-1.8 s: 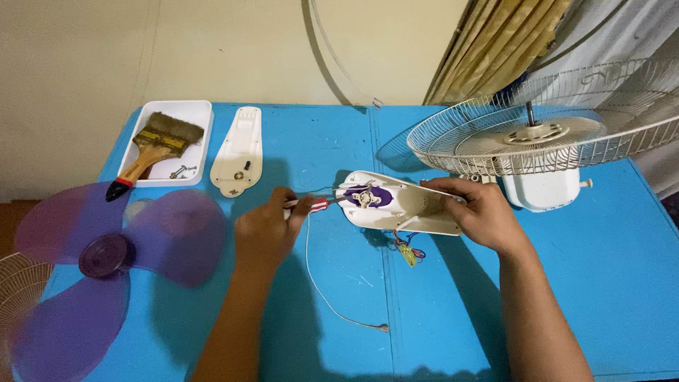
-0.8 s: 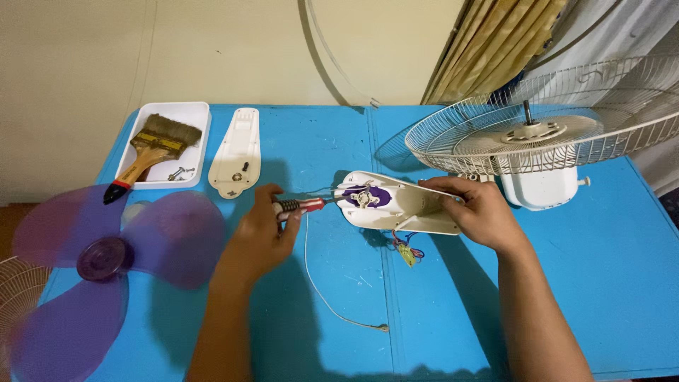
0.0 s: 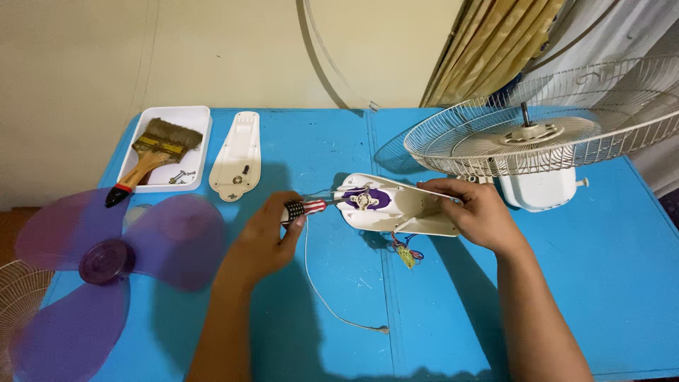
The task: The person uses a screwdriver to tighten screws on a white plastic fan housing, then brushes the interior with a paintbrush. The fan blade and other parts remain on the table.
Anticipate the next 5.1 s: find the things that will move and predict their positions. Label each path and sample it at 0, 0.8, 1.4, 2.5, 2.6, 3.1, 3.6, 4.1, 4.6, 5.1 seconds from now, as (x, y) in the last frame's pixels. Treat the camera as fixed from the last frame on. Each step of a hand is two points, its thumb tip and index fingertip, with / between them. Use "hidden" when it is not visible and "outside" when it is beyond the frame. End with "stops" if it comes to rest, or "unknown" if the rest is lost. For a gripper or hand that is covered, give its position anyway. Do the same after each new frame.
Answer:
screwdriver with stars-and-stripes handle: (314, 207) (308, 206) (293, 186) (312, 189) stops
left hand: (301, 217)/(296, 197) (297, 213)/(292, 200) (284, 196)/(277, 183) (346, 213)/(342, 207) (346, 210)/(344, 201) (345, 206)/(349, 197) (340, 208)/(347, 198) (347, 207)/(346, 200) (364, 216)/(361, 209) (361, 217)/(373, 204)

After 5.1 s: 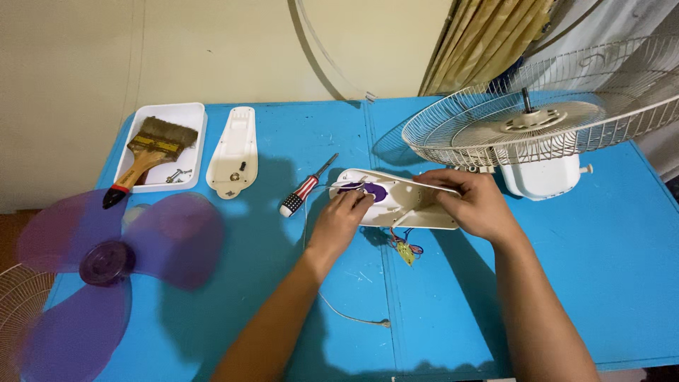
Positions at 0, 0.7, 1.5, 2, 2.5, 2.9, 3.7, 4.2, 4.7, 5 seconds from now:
left hand: (359, 210)/(371, 196) (311, 182)/(309, 178) (239, 163)/(239, 162) (255, 165)/(252, 170) (250, 157)/(247, 162) (313, 178)/(308, 170) (361, 206)/(352, 192) (360, 211)/(357, 195) (356, 216)/(358, 204) (368, 220)/(336, 214)
right hand: (438, 196)/(421, 178) (438, 196)/(419, 178) (433, 195)/(416, 182) (436, 196)/(416, 180) (433, 197)/(417, 182) (420, 198)/(418, 179) (425, 196)/(419, 187) stops

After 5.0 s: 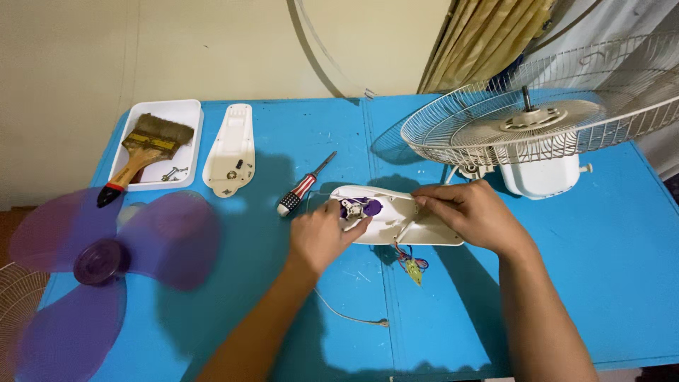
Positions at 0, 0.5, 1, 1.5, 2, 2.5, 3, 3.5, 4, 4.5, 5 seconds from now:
left hand: (367, 221)/(335, 215) (370, 215)/(340, 206) (355, 222)/(357, 201) (351, 217)/(351, 198) (342, 217)/(352, 198) (362, 221)/(353, 198) (357, 219)/(352, 204) (363, 173)/(347, 193) (374, 184)/(343, 208) (370, 183)/(348, 210) (368, 185)/(345, 209)

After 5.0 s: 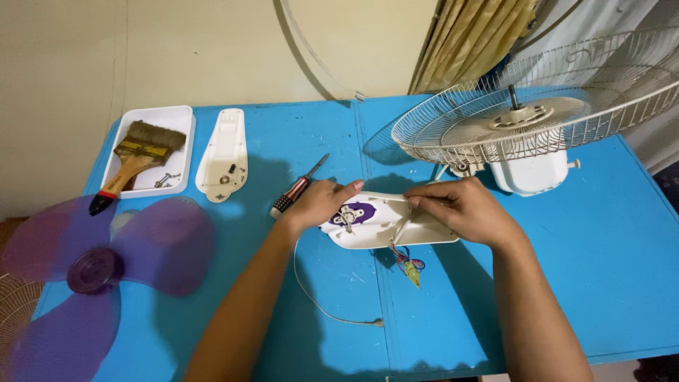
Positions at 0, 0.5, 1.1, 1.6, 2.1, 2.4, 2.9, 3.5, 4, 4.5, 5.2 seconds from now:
left hand: (360, 186)/(339, 210) (361, 186)/(337, 207) (359, 187)/(337, 214) (335, 187)/(322, 185) (366, 224)/(329, 208) (357, 224)/(336, 212) (352, 227)/(336, 213) (351, 231)/(339, 204) (357, 225)/(340, 203) (364, 216)/(338, 214) (364, 212)/(342, 210)

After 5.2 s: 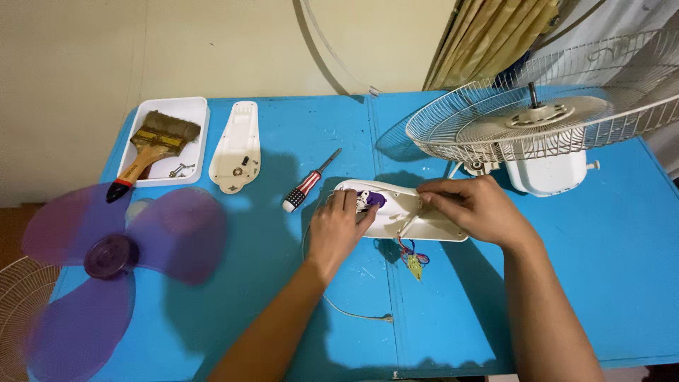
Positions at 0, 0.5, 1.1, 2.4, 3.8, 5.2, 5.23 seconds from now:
left hand: (375, 207)/(352, 204) (375, 212)/(353, 200) (367, 221)/(354, 192) (368, 221)/(354, 195) (365, 221)/(352, 196) stops

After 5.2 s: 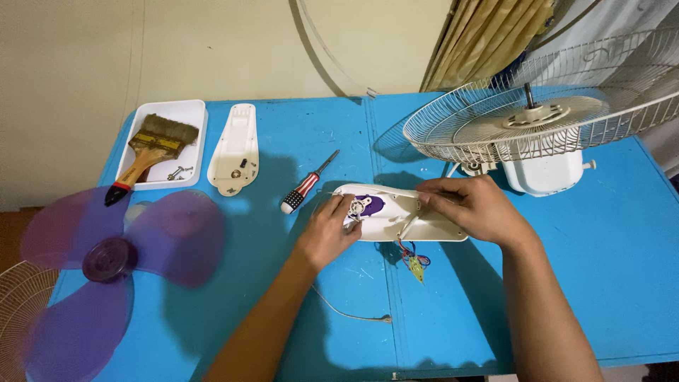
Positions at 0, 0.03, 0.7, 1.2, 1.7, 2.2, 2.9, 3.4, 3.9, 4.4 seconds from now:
white plastic fan housing with purple insert: (400, 212) (400, 212) (401, 212) (399, 212) (400, 211) (400, 212) (400, 212) (397, 208) (393, 204) (394, 197)
left hand: (359, 225)/(350, 194) (360, 224)/(350, 195) (374, 217)/(352, 198) (370, 216)/(352, 197) (367, 219)/(354, 195) (368, 219)/(354, 196) (362, 217)/(344, 196) (350, 206)/(336, 209) (337, 207)/(336, 179) (345, 213)/(338, 179)
right hand: (426, 200)/(420, 190) (426, 200)/(420, 190) (427, 199)/(421, 190) (425, 200)/(420, 190) (425, 200)/(420, 190) (426, 199)/(421, 190) (425, 199)/(420, 190) (425, 196)/(423, 185) (434, 172)/(436, 168) (489, 154)/(513, 151)

